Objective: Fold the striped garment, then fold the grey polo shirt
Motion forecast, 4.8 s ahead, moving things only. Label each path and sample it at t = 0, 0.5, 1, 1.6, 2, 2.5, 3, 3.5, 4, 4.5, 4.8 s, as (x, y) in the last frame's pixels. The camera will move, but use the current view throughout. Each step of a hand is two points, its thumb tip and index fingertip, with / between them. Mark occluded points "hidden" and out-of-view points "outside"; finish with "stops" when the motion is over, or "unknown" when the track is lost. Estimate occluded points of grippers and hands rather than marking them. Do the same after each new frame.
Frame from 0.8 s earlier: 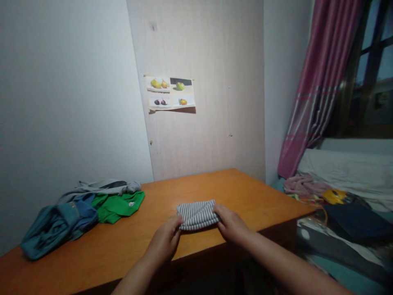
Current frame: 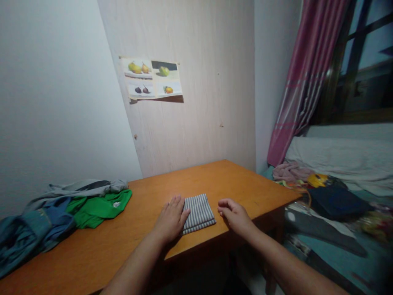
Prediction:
left hand: (188, 211)/(185, 200) (191, 218)/(187, 203) (191, 219)/(186, 203) (188, 222)/(185, 204) (188, 224)/(186, 205) (189, 226)/(186, 206) (190, 227)/(186, 206) (193, 227)/(186, 206) (197, 226)/(188, 205) (197, 227)/(190, 201) (200, 231)/(187, 203)
right hand: (220, 209)/(217, 206) (200, 205)/(197, 193) (216, 197)/(214, 200) (209, 204)/(212, 203) (206, 204)/(208, 203) (207, 200)/(209, 202) (185, 190)/(187, 189) (189, 211)/(197, 199) (208, 211)/(213, 204) (176, 208)/(185, 199) (186, 214)/(193, 202)

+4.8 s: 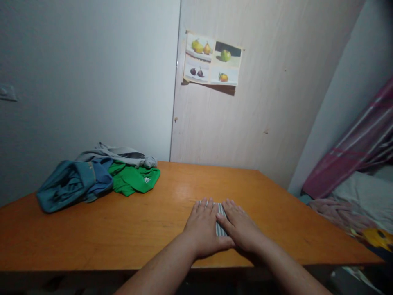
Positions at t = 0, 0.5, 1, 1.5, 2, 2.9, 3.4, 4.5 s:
left hand: (233, 244)/(219, 205) (217, 244)/(198, 207) (225, 200)/(218, 190) (234, 223)/(221, 206) (235, 228)/(224, 206) (231, 226)/(224, 206) (234, 229)/(225, 207) (231, 226)/(223, 206)

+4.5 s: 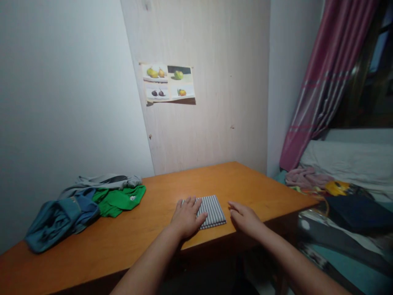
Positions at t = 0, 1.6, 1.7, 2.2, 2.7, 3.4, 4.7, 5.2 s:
grey and white striped garment: (206, 212) (202, 191) (202, 191) (197, 207) (195, 215) stops
left hand: (207, 214)/(201, 201) (196, 174)/(197, 172) (193, 175)/(195, 172) (182, 206)/(180, 201) (171, 210)/(171, 205) (180, 206)/(179, 200) (191, 217)/(179, 207) (170, 210)/(169, 207)
right hand: (232, 210)/(227, 203) (220, 195)/(215, 192) (219, 194)/(211, 193) (210, 200)/(209, 201) (218, 192)/(220, 201) (219, 189)/(219, 197) (195, 212)/(202, 200) (199, 204)/(207, 194)

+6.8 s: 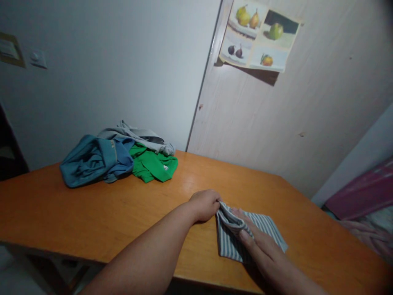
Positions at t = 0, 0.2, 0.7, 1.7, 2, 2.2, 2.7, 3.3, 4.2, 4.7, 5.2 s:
left hand: (218, 206)/(221, 209) (217, 206)/(220, 207) (216, 204)/(220, 205) (221, 196)/(217, 200) (240, 199)/(240, 201) (250, 223)/(246, 209) (246, 232)/(241, 212) (248, 235)/(242, 211) (250, 249)/(251, 220) (249, 249)/(244, 214) (243, 244)/(236, 211)
right hand: (238, 238)/(232, 215) (232, 252)/(229, 218) (229, 265)/(224, 220) (262, 226)/(251, 205) (299, 212)/(282, 204) (289, 214)/(274, 205) (292, 258)/(286, 252) (287, 263)/(271, 239) (305, 254)/(287, 243) (247, 221)/(245, 208) (250, 218)/(248, 209)

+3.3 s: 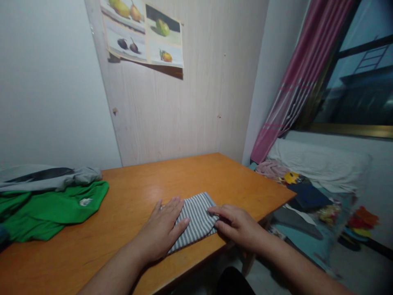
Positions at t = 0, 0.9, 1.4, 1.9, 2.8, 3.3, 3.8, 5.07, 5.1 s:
left hand: (189, 223)/(185, 204) (192, 234)/(192, 207) (192, 235)/(187, 205) (188, 233)/(181, 206) (190, 210)/(175, 203) (179, 214)/(163, 203) (177, 207)/(178, 199) (176, 210)/(173, 198) (179, 211)/(178, 199)
right hand: (219, 226)/(207, 213) (227, 211)/(217, 209) (186, 211)/(187, 199) (188, 208)/(191, 198) (190, 207)/(191, 200) (196, 204)/(197, 191) (189, 204)/(186, 195) (196, 201)/(194, 192) (191, 203)/(189, 194)

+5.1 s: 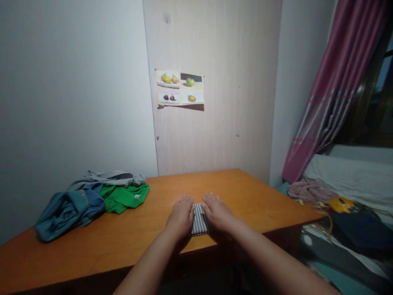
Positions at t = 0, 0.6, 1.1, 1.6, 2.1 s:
grey and white striped garment: (199, 219) (199, 219) (199, 218) (200, 216) (219, 195)
left hand: (194, 209)/(194, 201) (197, 219)/(194, 210) (185, 227)/(186, 225) (189, 220)/(188, 220) (195, 195)/(195, 198)
right hand: (203, 205)/(203, 199) (203, 215)/(203, 207) (204, 232)/(204, 227) (202, 231)/(202, 230) (224, 200)/(222, 202)

